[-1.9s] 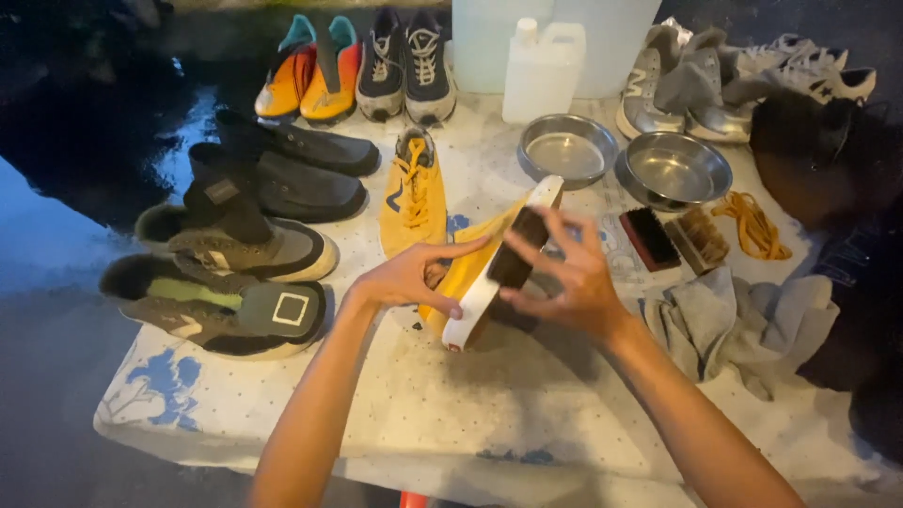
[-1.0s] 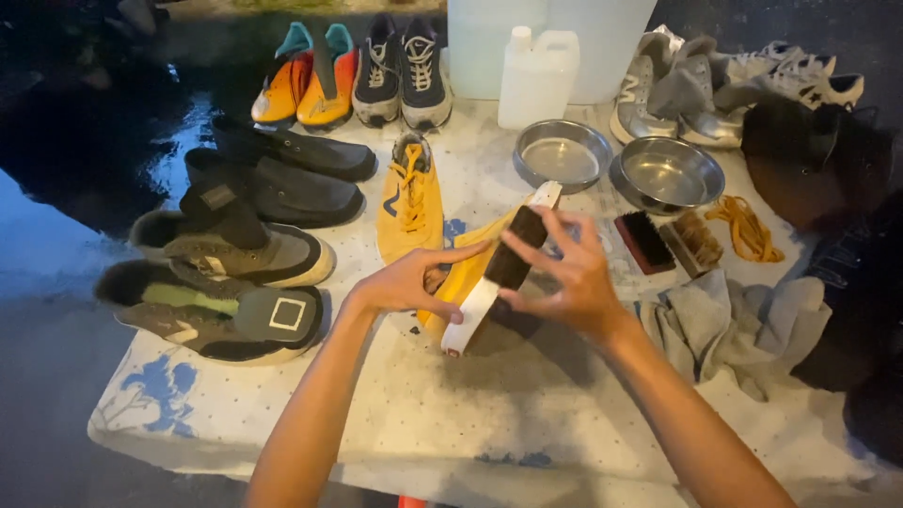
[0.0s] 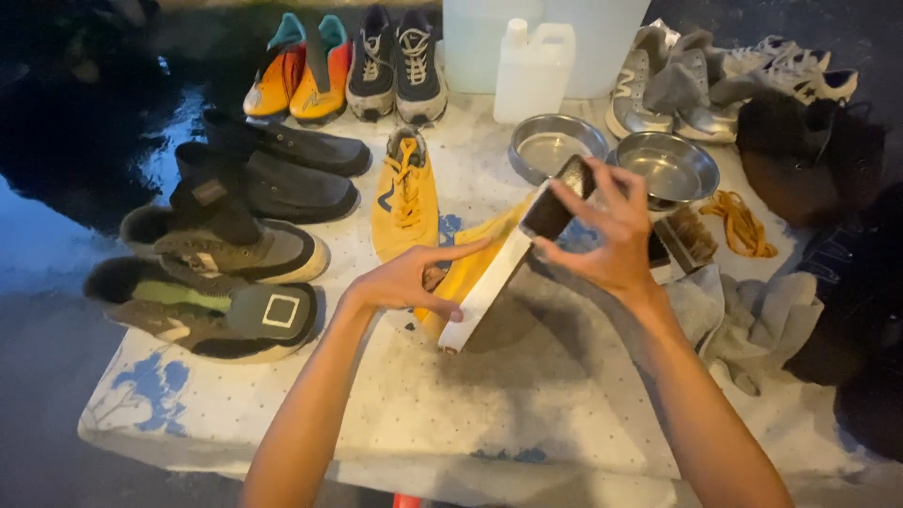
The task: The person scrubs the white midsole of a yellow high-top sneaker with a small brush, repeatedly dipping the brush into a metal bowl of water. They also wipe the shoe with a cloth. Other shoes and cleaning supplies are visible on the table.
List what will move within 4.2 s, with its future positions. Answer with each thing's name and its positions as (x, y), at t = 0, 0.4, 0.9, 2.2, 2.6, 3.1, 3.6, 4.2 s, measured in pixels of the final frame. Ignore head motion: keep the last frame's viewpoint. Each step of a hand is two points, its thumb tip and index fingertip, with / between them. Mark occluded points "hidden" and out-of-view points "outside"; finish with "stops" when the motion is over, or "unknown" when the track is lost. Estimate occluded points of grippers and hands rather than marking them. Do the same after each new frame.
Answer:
black scrub brush with white bristles: (557, 199) (567, 203) (550, 208) (535, 226) (554, 201) (555, 206) (543, 218) (529, 233)
right hand: (542, 235)/(555, 186) (544, 240)/(563, 190) (521, 242)/(535, 197) (514, 259)/(521, 209) (524, 244)/(539, 196) (522, 244)/(536, 195) (517, 259)/(526, 209) (506, 270)/(515, 224)

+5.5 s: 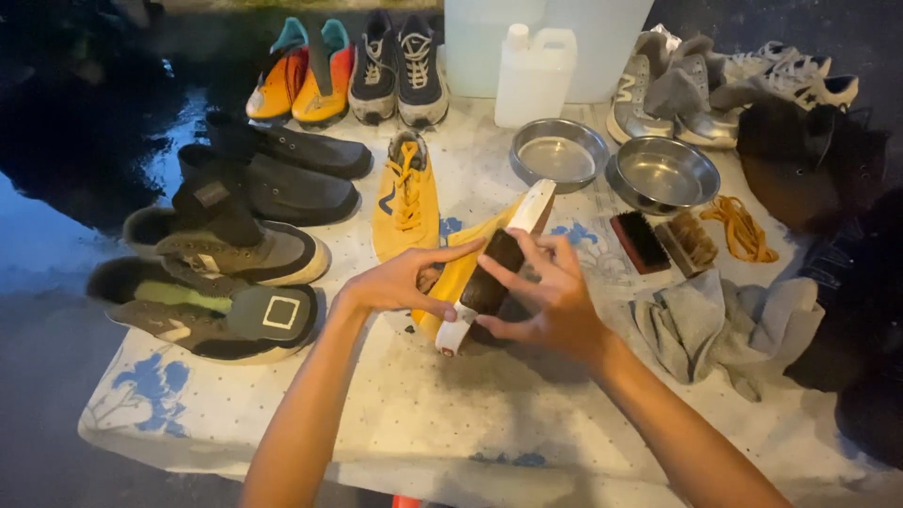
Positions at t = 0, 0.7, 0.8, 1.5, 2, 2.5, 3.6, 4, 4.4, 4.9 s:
black scrub brush with white bristles: (494, 272) (526, 231) (521, 232) (499, 264) (519, 232) (519, 236) (604, 228) (575, 251) stops
gray wiping cloth: (725, 326) (725, 326) (725, 326) (725, 326) (725, 326) (725, 326) (725, 326) (725, 326) (725, 325) (538, 296)
right hand: (479, 309)/(480, 252) (504, 274)/(508, 224) (501, 274)/(507, 223) (486, 304)/(487, 250) (497, 274)/(507, 225) (499, 286)/(503, 230) (628, 210)/(612, 223) (605, 297)/(622, 262) (677, 354)/(660, 310) (594, 254)/(579, 224)

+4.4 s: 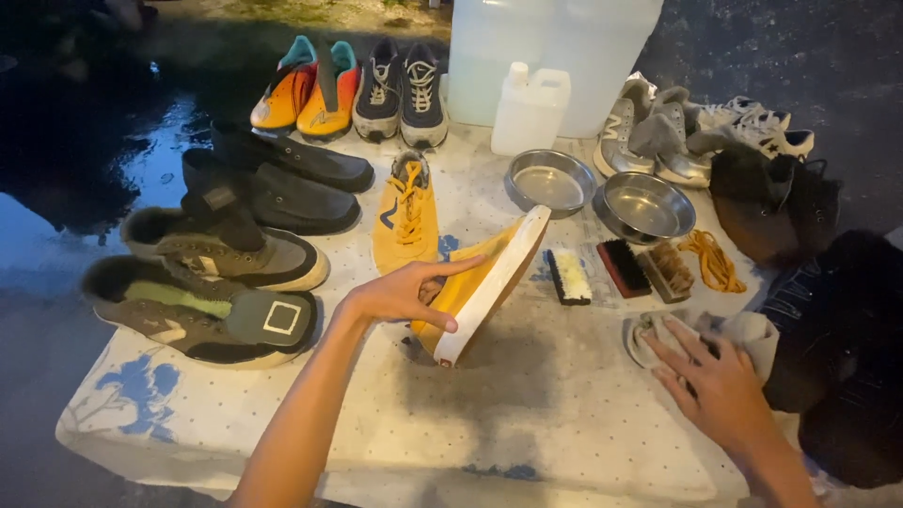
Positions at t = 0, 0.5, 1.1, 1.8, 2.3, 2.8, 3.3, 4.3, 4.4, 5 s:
gray wiping cloth: (713, 343) (566, 307) (494, 289) (508, 346) (516, 310) (493, 353) (498, 352) (703, 363) (696, 360) (712, 363)
left hand: (461, 325)/(487, 259) (462, 330)/(483, 256) (460, 330)/(481, 258) (458, 327)/(481, 260) (461, 329)/(483, 253) (461, 322)/(483, 257) (460, 315)/(484, 259) (480, 310)/(497, 250) (485, 313)/(502, 252) (490, 334)/(493, 249)
right hand: (659, 376)/(644, 334) (588, 279)/(576, 249) (524, 292)/(498, 253) (498, 342)/(466, 319) (545, 279)/(520, 254) (498, 341)/(476, 315) (534, 318)/(511, 290) (699, 362)/(707, 307) (677, 341)/(694, 310) (566, 297)/(607, 240)

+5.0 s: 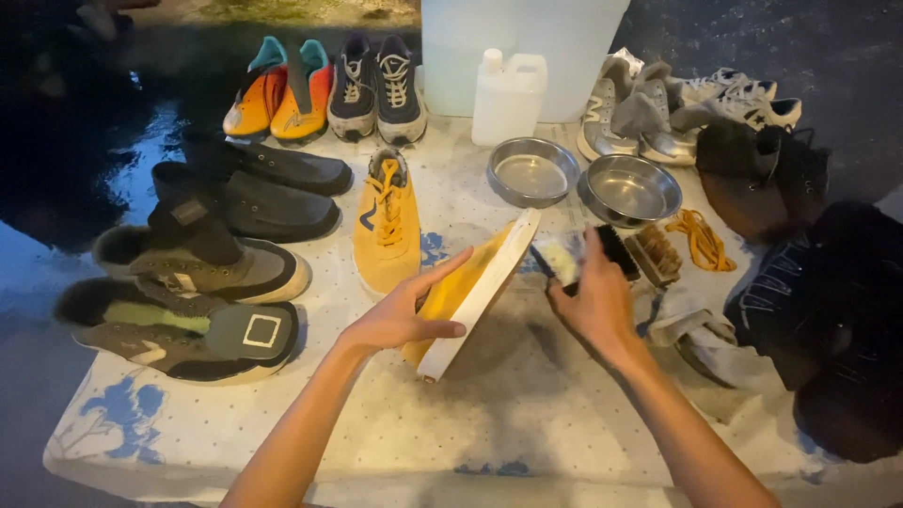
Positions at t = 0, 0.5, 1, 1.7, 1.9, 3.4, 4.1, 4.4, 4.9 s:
black scrub brush with white bristles: (557, 264) (548, 258) (508, 271) (497, 289) (497, 296) (501, 307) (503, 293) (500, 305) (505, 291)
left hand: (471, 335)/(471, 247) (469, 329)/(464, 246) (466, 327)/(462, 245) (464, 339)/(463, 246) (463, 348)/(463, 245) stops
right hand: (550, 290)/(589, 229) (534, 265)/(547, 238) (487, 278)/(489, 253) (485, 329)/(484, 272) (484, 330)/(481, 273) (493, 339)/(490, 285) (488, 330)/(487, 270) (491, 340)/(486, 278) (493, 330)/(495, 271)

